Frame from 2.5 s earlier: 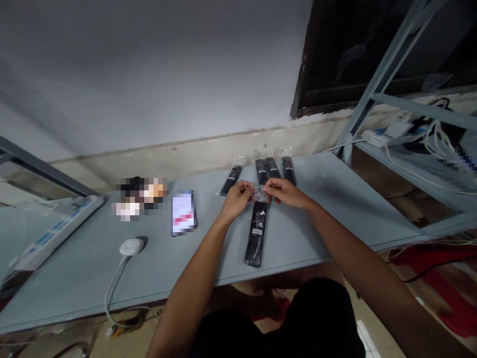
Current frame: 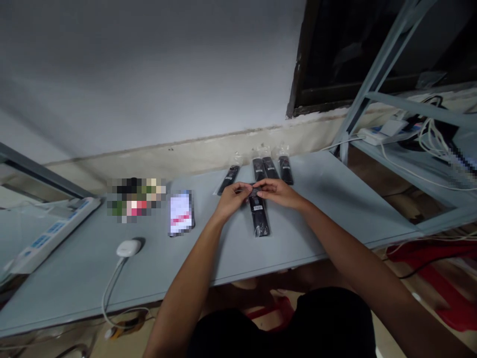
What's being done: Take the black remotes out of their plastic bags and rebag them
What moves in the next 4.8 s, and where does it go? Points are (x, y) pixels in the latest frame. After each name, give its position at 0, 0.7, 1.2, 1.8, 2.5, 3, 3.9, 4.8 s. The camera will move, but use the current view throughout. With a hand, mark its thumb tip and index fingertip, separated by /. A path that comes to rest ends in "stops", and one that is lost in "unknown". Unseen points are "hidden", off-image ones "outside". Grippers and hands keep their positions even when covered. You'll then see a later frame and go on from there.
black remote in clear plastic bag: (259, 212) (255, 212) (249, 201) (251, 184) (246, 175) stops
black remote control: (229, 179) (229, 179) (229, 179) (229, 179) (222, 181) (214, 186) (245, 185) (282, 173)
clear plastic bag: (230, 176) (230, 176) (230, 176) (230, 176) (223, 181) (224, 183) (217, 179) (242, 198)
left hand: (254, 189)/(252, 189) (253, 190)/(250, 188) (248, 187)/(244, 178) (248, 170)/(247, 166) (226, 187)/(216, 175) (219, 171)/(213, 154) (198, 169)/(186, 154) (244, 204)/(249, 193)
right hand: (257, 195)/(253, 189) (254, 195)/(257, 200) (257, 189)/(258, 189) (255, 193)/(255, 193) (256, 191)/(258, 193) (264, 173)/(254, 186) (262, 182)/(262, 178) (288, 159)/(288, 160)

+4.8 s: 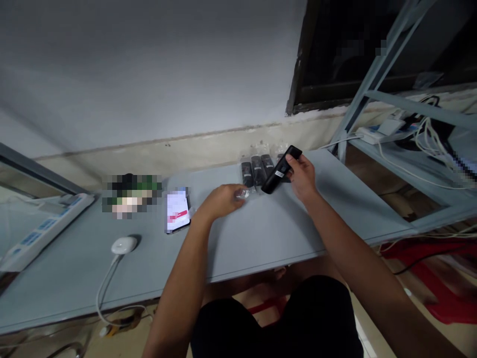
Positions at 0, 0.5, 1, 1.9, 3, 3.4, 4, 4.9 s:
black remote control: (281, 170) (271, 179) (262, 179) (258, 184) (249, 181) stops
clear plastic bag: (240, 195) (251, 198) (250, 203) (243, 206) stops
left hand: (241, 201)/(247, 190) (248, 203)/(254, 195) (256, 211)/(257, 194) (252, 191)/(259, 177) (229, 188)/(233, 176) stops
right hand: (287, 156)/(287, 157) (263, 183)/(265, 170) (264, 187)/(261, 172) (259, 187)/(257, 175) (268, 181)/(265, 167) (268, 182)/(265, 168) stops

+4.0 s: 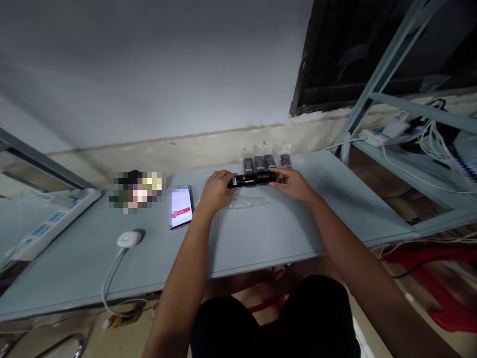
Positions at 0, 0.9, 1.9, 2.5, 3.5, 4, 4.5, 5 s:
black remote control: (253, 179) (253, 179) (261, 185) (263, 188) (274, 174) (274, 174) (272, 173) (264, 173)
clear plastic bag: (244, 203) (244, 203) (244, 203) (244, 203) (246, 198) (249, 197) (247, 195) (231, 202)
left hand: (234, 188)/(238, 176) (233, 188)/(239, 176) (253, 193)/(258, 180) (258, 194)/(265, 183) (250, 207)/(251, 187) (255, 204)/(254, 184) (254, 200)/(253, 185) (256, 192)/(251, 182)
right hand: (270, 184)/(266, 171) (270, 184)/(268, 171) (266, 176)/(272, 184) (266, 182)/(271, 184) (269, 179)/(292, 150) (267, 178)/(292, 150) (266, 177)/(287, 151) (258, 180)/(286, 154)

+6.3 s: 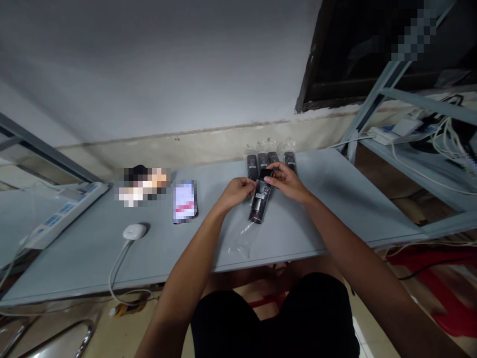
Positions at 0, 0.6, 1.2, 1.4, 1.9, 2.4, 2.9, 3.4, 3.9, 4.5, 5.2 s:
black remote control: (260, 197) (253, 222) (253, 219) (251, 219) (254, 209) (257, 212) (256, 202) (256, 200) (253, 201) (261, 186) (241, 166)
clear plastic bag: (250, 221) (252, 222) (252, 217) (252, 217) (255, 207) (256, 208) (258, 200) (257, 199) (255, 199) (262, 185) (241, 163)
left hand: (255, 187)/(255, 190) (258, 183)/(257, 186) (261, 181)/(256, 180) (262, 181)/(257, 182) (257, 183)/(254, 179) (251, 183)/(255, 178) (261, 190)/(258, 192) (262, 188)/(259, 191) (261, 188)/(260, 190) (263, 194)/(268, 177) (243, 170)/(242, 170)
right hand: (265, 179)/(266, 171) (259, 188)/(261, 197) (262, 181)/(267, 183) (263, 180)/(266, 173) (263, 185)/(257, 178) (260, 193)/(260, 186) (262, 184)/(268, 179) (263, 183)/(268, 178) (264, 184)/(267, 179) (267, 177)/(269, 175) (286, 171)/(295, 163)

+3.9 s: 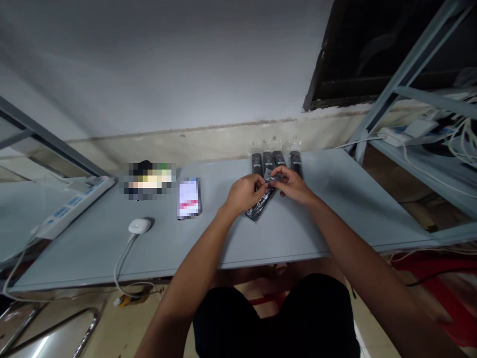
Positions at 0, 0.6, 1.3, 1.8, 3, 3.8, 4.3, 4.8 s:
black remote control: (261, 200) (269, 185) (247, 164) (251, 163) stops
clear plastic bag: (262, 198) (269, 183) (246, 162) stops
black remote control: (296, 163) (296, 163) (295, 165) (296, 155) (269, 168) (269, 175) (264, 177) (276, 184)
clear plastic bag: (296, 159) (296, 159) (294, 161) (296, 153) (265, 165) (244, 167) (230, 182) (218, 195)
left hand: (266, 187)/(264, 189) (267, 193)/(273, 176) (247, 168)/(246, 168) (270, 177)/(267, 169) (242, 144)/(241, 146) (224, 155)/(217, 153) (254, 171)/(247, 155) (255, 193)/(262, 180)
right hand: (269, 183)/(272, 178) (272, 176)/(274, 174) (291, 170)/(300, 162) (287, 166)/(293, 161) (285, 169)/(278, 169) (282, 176)/(278, 172) (279, 180)/(276, 172) (285, 187)/(282, 182)

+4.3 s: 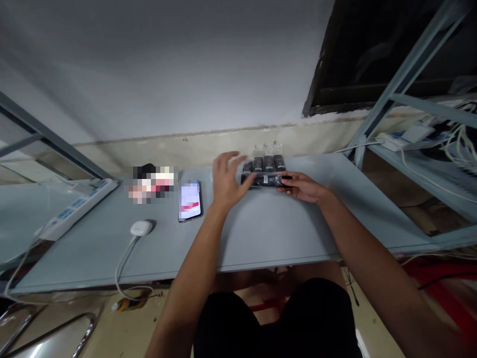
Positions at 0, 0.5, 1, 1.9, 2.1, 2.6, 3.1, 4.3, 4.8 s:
black remote control: (265, 180) (275, 187) (296, 170) (272, 171) (273, 177) (273, 180) (268, 176) stops
clear plastic bag: (231, 185) (219, 198) (257, 190) (256, 197) stops
left hand: (254, 174)/(247, 158) (255, 196)/(262, 183) (254, 195)/(258, 190) (265, 190)/(266, 181) (262, 188)/(266, 174) (263, 188)/(269, 176) (251, 183)/(255, 171) (243, 185)/(250, 173) (244, 185)/(250, 174)
right hand: (280, 183)/(276, 175) (285, 190)/(282, 185) (292, 162)/(293, 161) (276, 178)/(282, 174) (273, 180)/(276, 175) (272, 181)/(271, 177) (278, 177)/(278, 171) (279, 184)/(277, 169) (280, 184)/(277, 169)

